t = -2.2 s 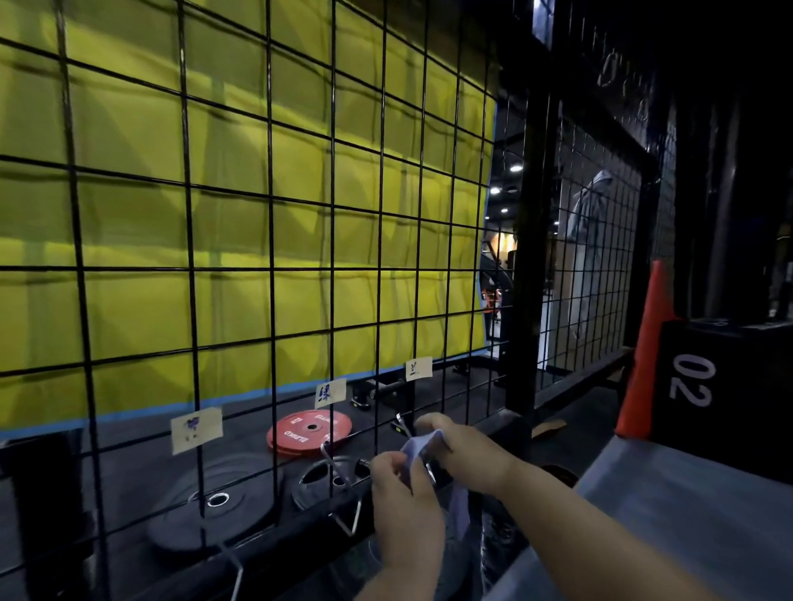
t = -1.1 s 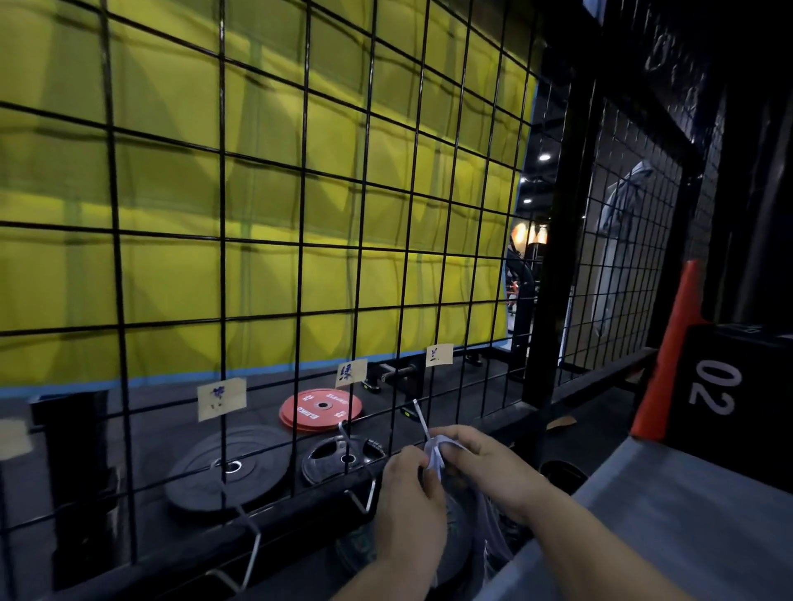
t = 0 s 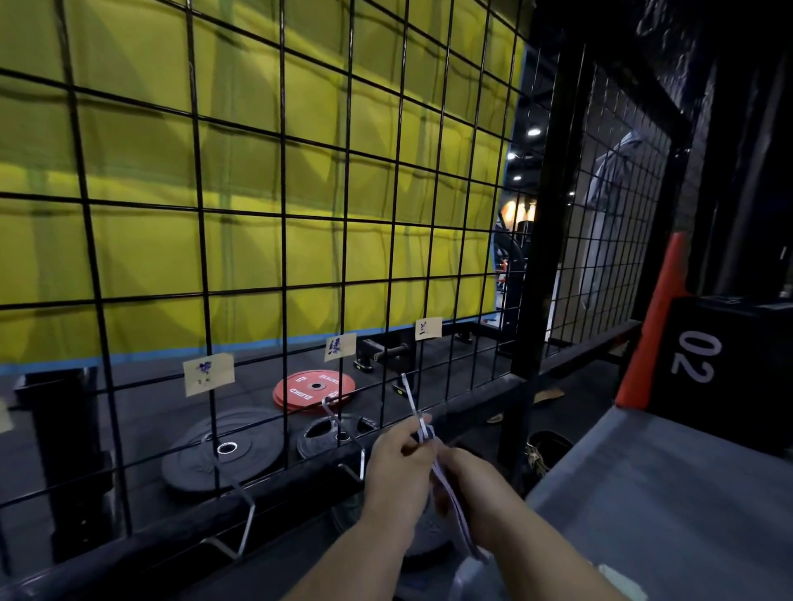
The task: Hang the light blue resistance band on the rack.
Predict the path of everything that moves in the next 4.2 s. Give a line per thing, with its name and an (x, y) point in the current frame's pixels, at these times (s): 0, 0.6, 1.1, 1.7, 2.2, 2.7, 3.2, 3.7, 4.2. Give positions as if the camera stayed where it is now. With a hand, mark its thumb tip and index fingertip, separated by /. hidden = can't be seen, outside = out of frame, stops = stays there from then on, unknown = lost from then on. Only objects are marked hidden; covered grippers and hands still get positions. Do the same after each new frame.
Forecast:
light blue resistance band: (449, 491) (453, 469) (455, 458) (454, 491) (440, 462) (438, 481) (438, 493) (441, 495) (434, 487)
light blue resistance band: hidden hidden hidden hidden (567, 572) (567, 572) (567, 572) (567, 572) outside
left hand: (431, 434)/(437, 417) (417, 407)/(438, 420) (418, 409)/(435, 416) (428, 413)/(441, 415) (441, 459)/(426, 467) (440, 502)/(435, 519) (438, 517)/(435, 523) (441, 529)/(439, 538) (479, 575)/(464, 599)
right hand: (423, 439)/(406, 453) (440, 428)/(434, 448) (444, 430)/(443, 446) (436, 459)/(419, 470) (440, 478)/(424, 487) (438, 507)/(438, 531) (442, 526)/(444, 549) (446, 534)/(449, 556) (529, 583)/(529, 577)

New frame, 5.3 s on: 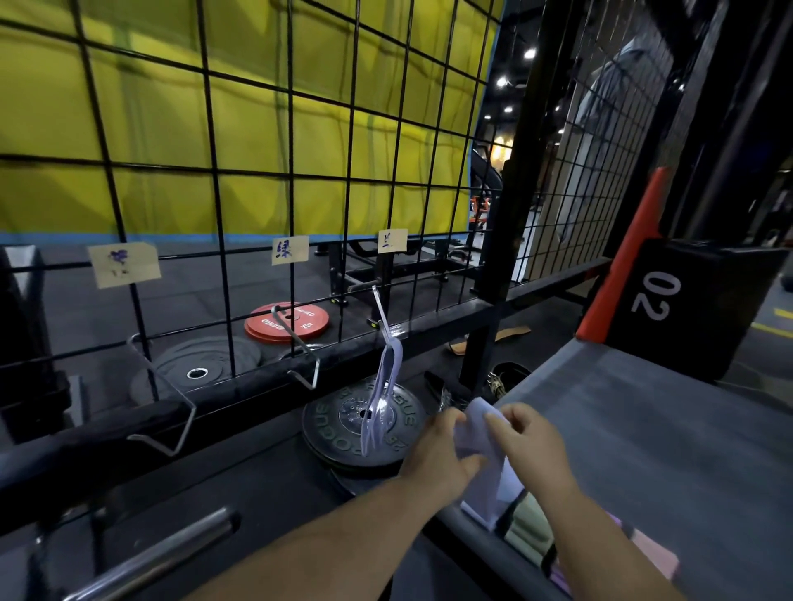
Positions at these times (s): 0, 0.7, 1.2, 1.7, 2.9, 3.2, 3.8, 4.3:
light blue resistance band: (483, 456) (460, 436) (421, 398) (396, 336) (400, 378) (400, 375) (414, 394) (413, 395)
left hand: (481, 450)/(463, 413) (466, 428)/(447, 445) (386, 372)/(388, 379) (371, 335)/(367, 344) (378, 367)/(387, 338) (398, 374)/(399, 329) (401, 356)/(401, 318) (394, 357)/(408, 324)
right hand: (492, 416)/(503, 437) (471, 385)/(467, 413) (421, 396)/(442, 390) (397, 329)/(395, 321) (411, 341)/(398, 340) (407, 340)/(409, 357) (413, 346)/(420, 365) (415, 344)/(400, 340)

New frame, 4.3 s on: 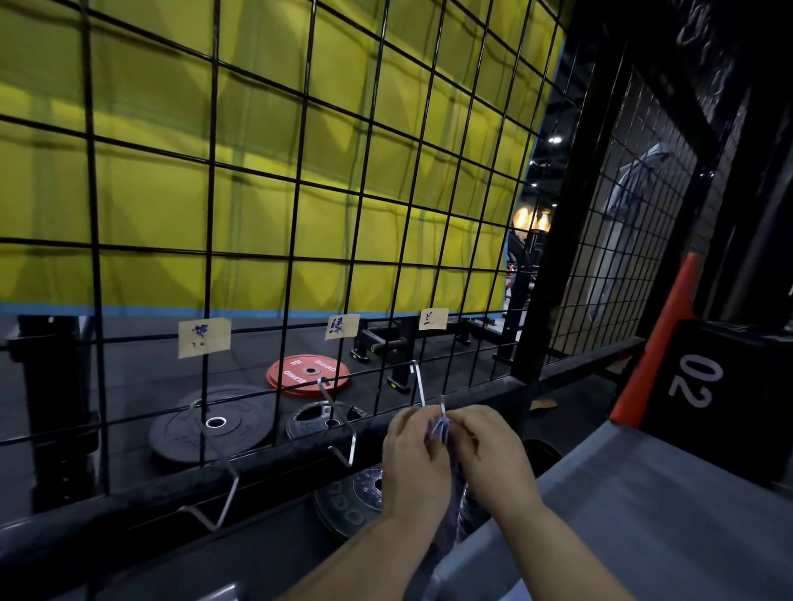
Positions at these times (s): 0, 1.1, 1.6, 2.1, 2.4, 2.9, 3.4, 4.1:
light blue resistance band: (452, 486) (442, 496) (432, 483) (427, 490) (431, 494) (427, 466) (436, 481) (436, 501)
left hand: (430, 437)/(446, 404) (439, 433)/(447, 407) (432, 429)/(450, 414) (427, 427)/(442, 417) (436, 437)/(429, 412) (441, 480)/(423, 480) (424, 493)/(413, 501) (425, 519)/(421, 521)
right hand: (451, 425)/(436, 419) (441, 436)/(439, 445) (454, 426)/(435, 431) (433, 434)/(409, 445) (426, 441)/(409, 451) (429, 497)/(418, 501) (433, 512)/(423, 535) (431, 518)/(426, 528)

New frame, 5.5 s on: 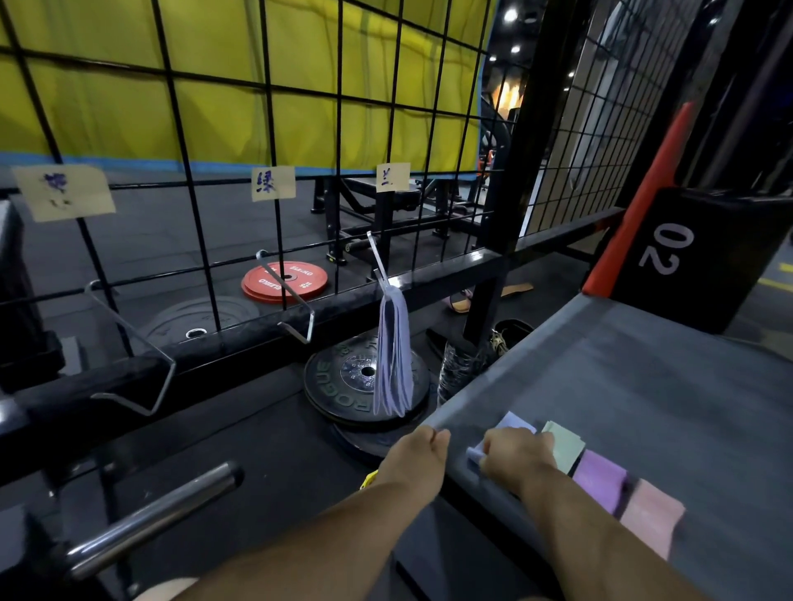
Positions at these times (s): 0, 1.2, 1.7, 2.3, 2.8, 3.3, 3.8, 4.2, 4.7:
light blue resistance band: (504, 434) (468, 379) (438, 390) (383, 312) (369, 302) (383, 312) (403, 341) (409, 339) (407, 351)
left hand: (441, 429)/(435, 448) (482, 409)/(454, 399) (418, 337)/(413, 351) (368, 298)/(370, 289) (363, 300)/(360, 284) (369, 332)/(378, 294) (387, 343)/(400, 317) (410, 333)/(389, 296) (393, 309)/(394, 279)
right hand: (480, 450)/(487, 453) (473, 364)/(475, 372) (434, 361)/(452, 343) (408, 269)/(396, 274) (391, 252)/(379, 258) (409, 277)/(404, 291) (417, 295)/(406, 315) (421, 299)/(395, 318) (400, 306)/(377, 318)

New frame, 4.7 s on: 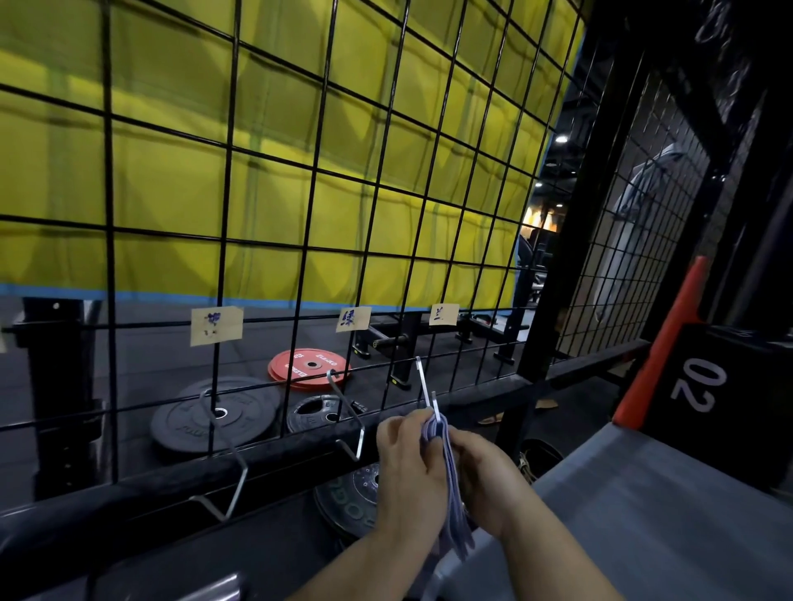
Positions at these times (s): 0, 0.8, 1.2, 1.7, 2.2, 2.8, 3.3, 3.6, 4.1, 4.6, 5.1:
light blue resistance band: (451, 483) (454, 481) (452, 472) (458, 471) (447, 467) (445, 483) (448, 469) (447, 482) (448, 482) (442, 494) (439, 499)
left hand: (436, 435)/(439, 406) (427, 398)/(445, 405) (421, 400)/(441, 412) (422, 405)/(441, 416) (430, 395)/(446, 410) (424, 395)/(440, 402) (437, 460)/(431, 478) (439, 479)/(421, 497) (435, 495)/(421, 499) (433, 510)/(416, 520) (426, 515)/(413, 537)
right hand: (441, 431)/(417, 439) (449, 422)/(426, 434) (440, 411)/(426, 437) (440, 415)/(428, 433) (448, 422)/(431, 440) (433, 422)/(413, 444) (443, 474)/(422, 490) (440, 490)/(423, 509) (440, 512)/(431, 533) (439, 516)/(431, 532) (431, 516)/(431, 536)

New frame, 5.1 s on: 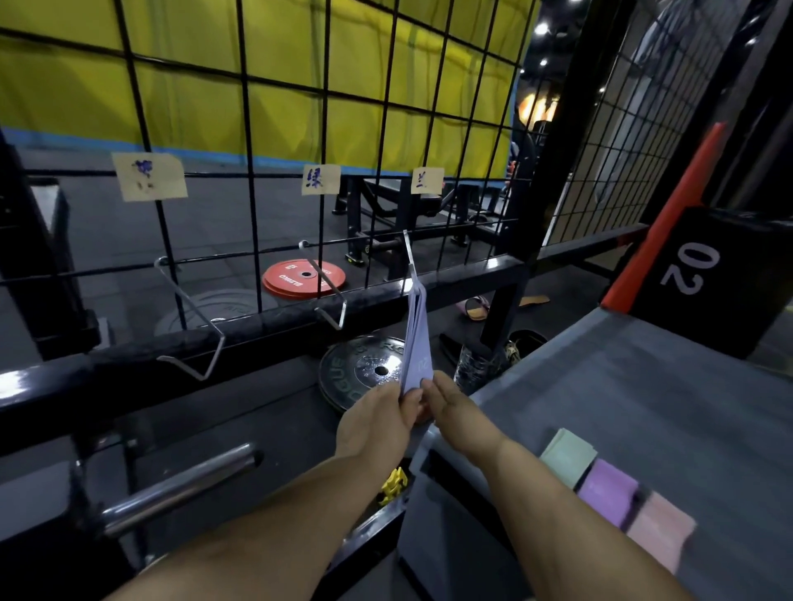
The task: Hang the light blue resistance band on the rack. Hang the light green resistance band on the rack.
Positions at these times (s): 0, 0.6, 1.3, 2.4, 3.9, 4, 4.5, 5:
light blue resistance band: (418, 347) (400, 348) stops
light green resistance band: (566, 457) (549, 488) (543, 449) (419, 416) (283, 300) (282, 301) (294, 337) (302, 360)
left hand: (415, 381)/(403, 401) (451, 442)/(431, 453) (525, 460)/(508, 435) (450, 389)/(432, 379) (319, 314)/(323, 304) (322, 315)/(328, 303) (327, 333)/(335, 330) (342, 324)/(332, 336)
right hand: (420, 384)/(420, 399) (529, 445)/(536, 446) (535, 414)/(542, 441) (441, 367)/(450, 356) (313, 282)/(315, 276) (318, 281)/(317, 278) (324, 288)/(344, 305) (338, 314)/(351, 326)

